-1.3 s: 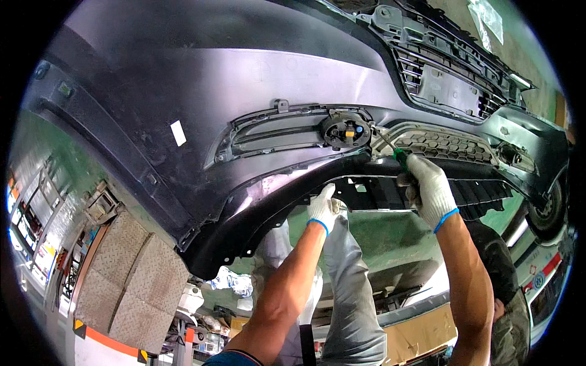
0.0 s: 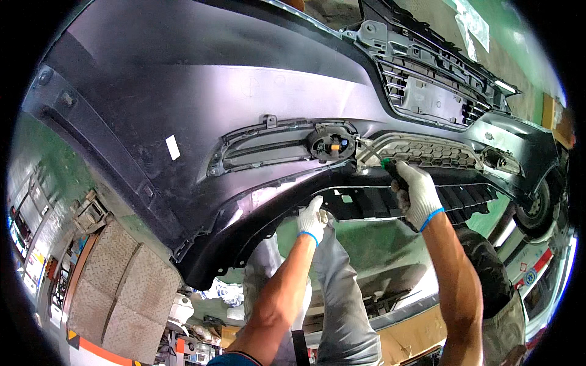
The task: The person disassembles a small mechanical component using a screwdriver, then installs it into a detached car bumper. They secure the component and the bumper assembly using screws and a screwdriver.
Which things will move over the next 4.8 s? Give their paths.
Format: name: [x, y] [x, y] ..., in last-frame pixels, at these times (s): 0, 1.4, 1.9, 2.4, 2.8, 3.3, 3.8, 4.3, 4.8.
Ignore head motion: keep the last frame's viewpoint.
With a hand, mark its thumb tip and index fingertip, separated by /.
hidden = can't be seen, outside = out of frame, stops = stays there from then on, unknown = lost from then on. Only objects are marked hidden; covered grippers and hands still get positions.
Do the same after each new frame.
right hand: [391, 170]/[389, 167] [389, 165]/[384, 172] [395, 160]/[386, 165] [384, 165]/[386, 162] [377, 172]/[380, 158] [378, 164]/[379, 165] [392, 161]/[386, 165] [383, 159]/[381, 161] [393, 164]/[387, 172]

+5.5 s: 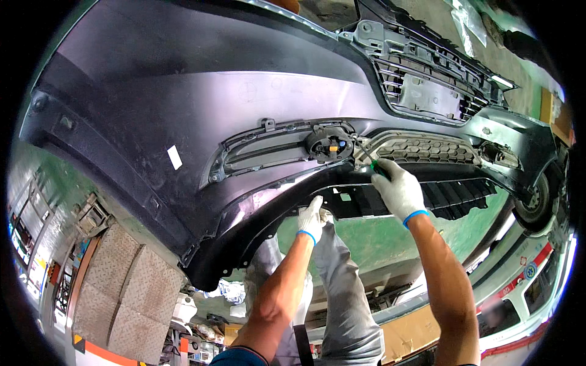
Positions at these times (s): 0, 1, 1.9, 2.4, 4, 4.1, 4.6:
green-handled screwdriver: [375, 165] [391, 229] [379, 274] [369, 274] [360, 274] stops
small dark screw: hidden hidden hidden [328, 219] [306, 217] [306, 217] [303, 226]
left hand: [318, 194]/[320, 205] [320, 225]/[327, 216] [310, 205]/[329, 188] [310, 210]/[326, 190] [296, 219]/[303, 206] [296, 219]/[304, 207] [297, 225]/[303, 217]
right hand: [377, 178]/[379, 162] [393, 256]/[401, 233] [381, 305]/[392, 280] [375, 302]/[383, 279] [367, 300]/[372, 276] [367, 300]/[372, 276] [371, 296]/[372, 271]

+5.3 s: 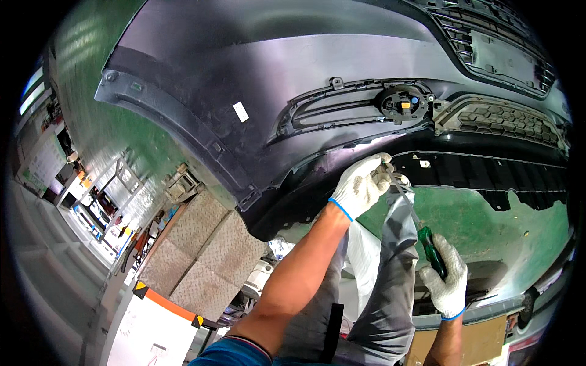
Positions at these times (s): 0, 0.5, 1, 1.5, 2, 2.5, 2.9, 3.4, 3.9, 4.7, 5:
green-handled screwdriver: [424, 233] [413, 205] [404, 187] [403, 184] [407, 184] [415, 181] [419, 179] [422, 177] [412, 179] [411, 168] [415, 162]
left hand: [374, 159]/[384, 159] [387, 136]/[389, 138] [392, 129]/[395, 126] [391, 126]/[393, 122] [391, 124]/[392, 126] [396, 125]/[393, 126] [391, 139]/[383, 138] [395, 126]/[385, 126] [394, 125]/[384, 125] [402, 126]/[391, 125] [404, 124]/[394, 125]
right hand: [428, 271]/[437, 241] [413, 239]/[425, 210] [394, 218]/[411, 192] [395, 214]/[410, 192] [400, 213]/[415, 191] [416, 213]/[428, 187] [420, 211]/[431, 184] [424, 209]/[434, 182] [409, 212]/[421, 184] [421, 206]/[413, 177] [425, 180]/[434, 167]

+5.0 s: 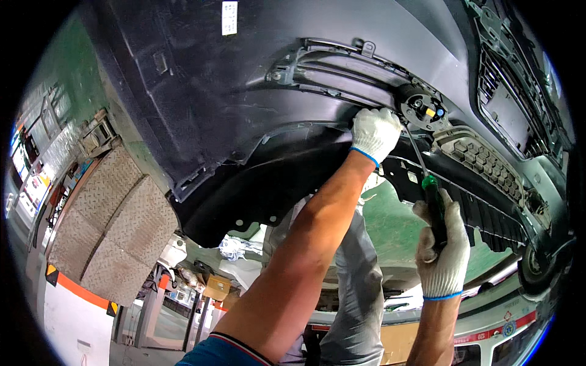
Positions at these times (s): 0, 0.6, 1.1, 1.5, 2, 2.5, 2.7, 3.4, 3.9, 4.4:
right hand: [445, 209]/[442, 192] [434, 214]/[442, 195] [433, 211]/[443, 185] [429, 198]/[433, 187] [428, 210]/[445, 180] [434, 219]/[446, 176] [437, 201]/[435, 185] [429, 207]/[433, 179] [437, 217]/[441, 177] [429, 208]/[440, 175]

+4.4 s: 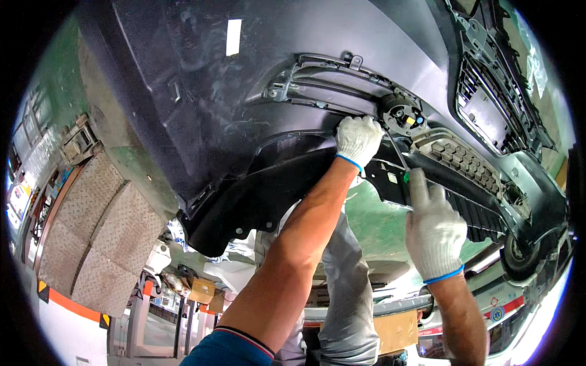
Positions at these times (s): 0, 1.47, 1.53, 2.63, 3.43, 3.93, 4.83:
right hand: [410, 205]/[419, 175] [407, 201]/[415, 179] [412, 197]/[417, 178] [406, 194]/[409, 181] [407, 195]/[414, 177] [403, 200]/[415, 176] [397, 212]/[410, 182]

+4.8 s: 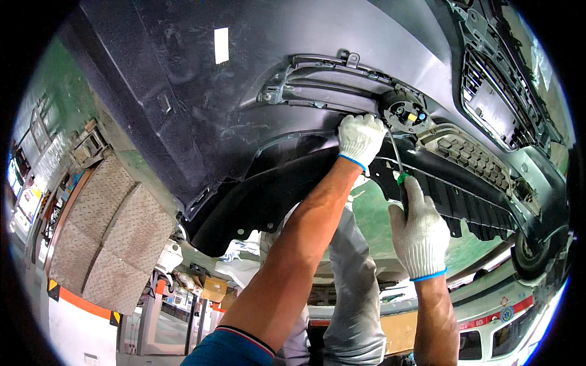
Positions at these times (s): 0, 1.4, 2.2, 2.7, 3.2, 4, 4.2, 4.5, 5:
green-handled screwdriver: [403, 178] [402, 173] [419, 172] [412, 175] [443, 271] [460, 295] [457, 297] [455, 295] [463, 290]
left hand: [382, 130]/[374, 129] [384, 129]/[378, 128] [337, 162]/[344, 155] [359, 162]/[352, 163] [375, 240]/[389, 233] [435, 215]/[444, 190] [442, 226]/[451, 203] [437, 228]/[446, 206] [438, 232]/[447, 212]
right hand: [401, 211]/[414, 181] [402, 214]/[408, 177] [422, 199]/[427, 168] [415, 192]/[420, 175] [431, 317]/[449, 279] [452, 345]/[464, 295] [446, 340]/[468, 297] [449, 340]/[463, 295] [471, 329]/[467, 288]

